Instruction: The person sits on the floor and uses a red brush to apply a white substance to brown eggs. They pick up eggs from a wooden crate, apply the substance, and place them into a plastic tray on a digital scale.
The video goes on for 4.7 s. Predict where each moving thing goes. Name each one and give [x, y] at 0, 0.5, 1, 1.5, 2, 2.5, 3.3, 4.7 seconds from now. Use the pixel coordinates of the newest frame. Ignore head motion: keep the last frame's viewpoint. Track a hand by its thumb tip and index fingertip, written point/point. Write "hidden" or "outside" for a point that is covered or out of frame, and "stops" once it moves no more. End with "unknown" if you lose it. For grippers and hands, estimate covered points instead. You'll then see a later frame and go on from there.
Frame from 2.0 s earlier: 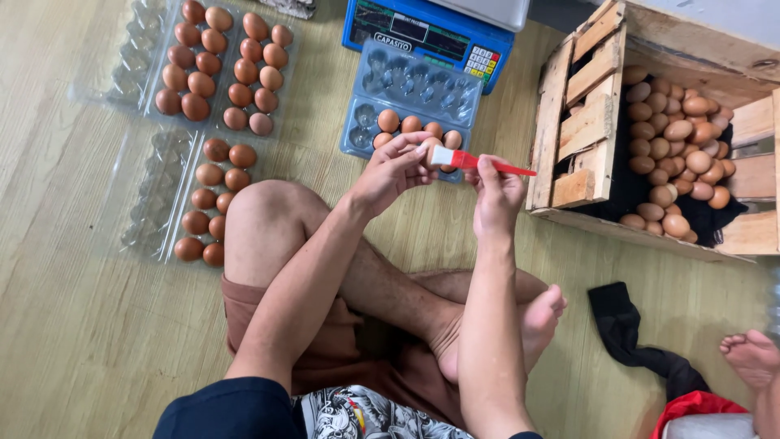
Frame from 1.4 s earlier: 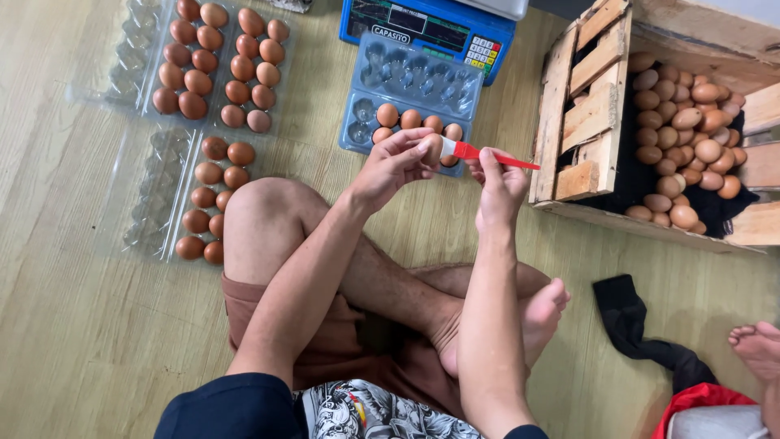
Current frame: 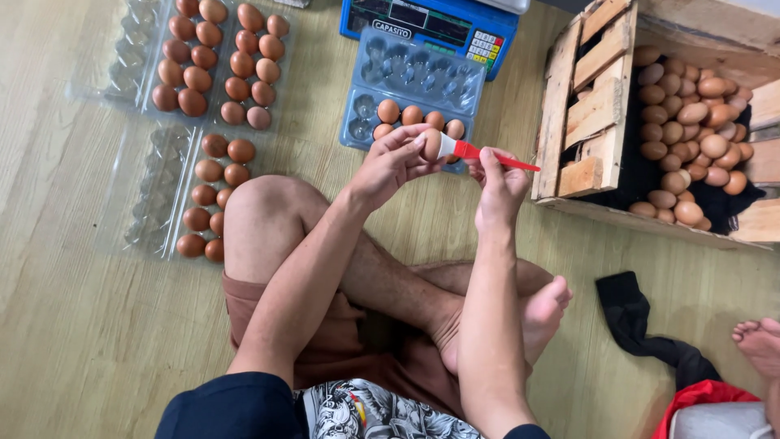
red brush with white bristles: [486, 156] [490, 153] [490, 156] [487, 156] [483, 157] [479, 157] [494, 152] [502, 147]
brown egg: [430, 144] [434, 149] [431, 144] [432, 148] [435, 146] [432, 142] [436, 144] [360, 134]
left hand: [424, 137]/[433, 126] [429, 147]/[433, 129] [425, 139]/[432, 130] [434, 147]/[437, 128] [429, 142]/[438, 125] [427, 140]/[436, 127] [437, 146]/[439, 127] [372, 141]/[356, 123]
right hand: [486, 151]/[484, 150] [488, 148]/[487, 148] [489, 150]/[488, 151] [486, 148]/[486, 149] [480, 150]/[482, 150] [475, 151]/[477, 150] [491, 146]/[491, 147] [504, 138]/[501, 141]

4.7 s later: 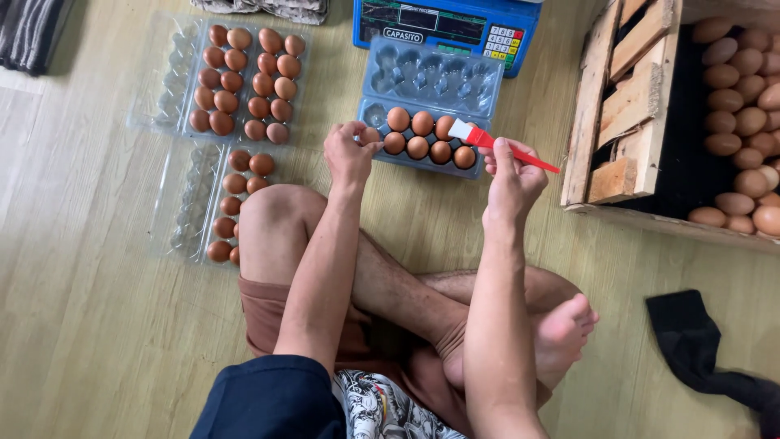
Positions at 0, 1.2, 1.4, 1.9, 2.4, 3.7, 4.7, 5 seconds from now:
red brush with white bristles: [500, 146] [507, 142] [520, 142] [495, 163] [505, 121] [505, 132] [515, 133] [513, 135]
brown egg: hidden hidden outside [421, 124] [447, 102] [456, 97] [462, 104] [459, 104]
left hand: [381, 145]/[365, 128] outside outside [422, 104]/[423, 114] [446, 100]/[449, 94] [450, 93]/[464, 90] [456, 99]/[468, 88] [455, 99]/[466, 90]
right hand: [499, 137]/[499, 140] [511, 137]/[506, 141] [524, 141]/[518, 144] [493, 156]/[496, 157] [507, 112]/[511, 114] [502, 125]/[513, 126] [514, 127]/[522, 127] [512, 126]/[521, 128]

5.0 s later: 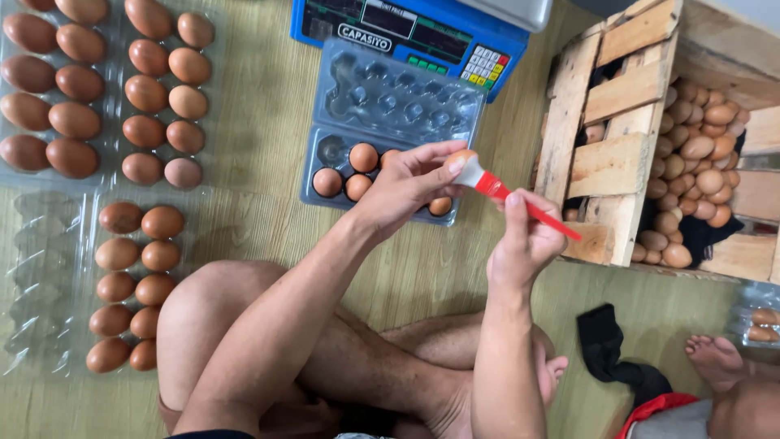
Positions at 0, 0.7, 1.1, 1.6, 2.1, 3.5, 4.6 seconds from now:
left hand: [459, 164]/[465, 144] [444, 145]/[452, 136] [450, 148]/[456, 138] [449, 149]/[456, 139] [455, 154]/[460, 142] [456, 162]/[457, 144] [456, 163]/[461, 145]

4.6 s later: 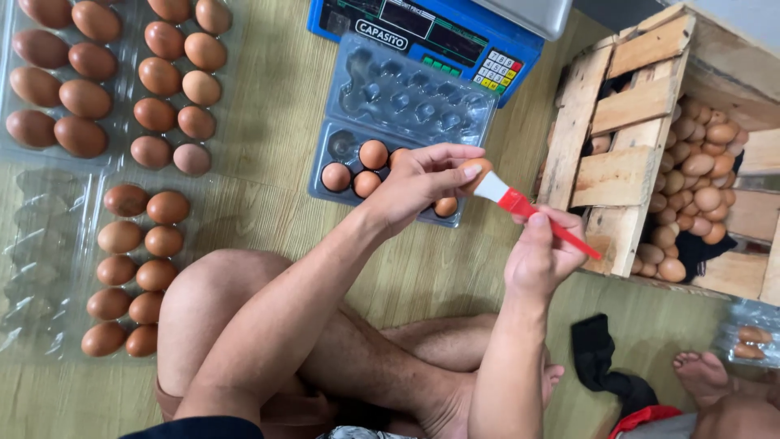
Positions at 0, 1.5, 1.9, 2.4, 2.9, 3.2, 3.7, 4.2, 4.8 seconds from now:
right hand: [539, 212]/[547, 208] [539, 203]/[542, 200] [551, 211]/[554, 208] [532, 205]/[539, 202] [530, 199]/[535, 197] [532, 200]/[536, 198] [533, 205]/[542, 203] [541, 205]/[548, 204] [527, 200]/[534, 197]

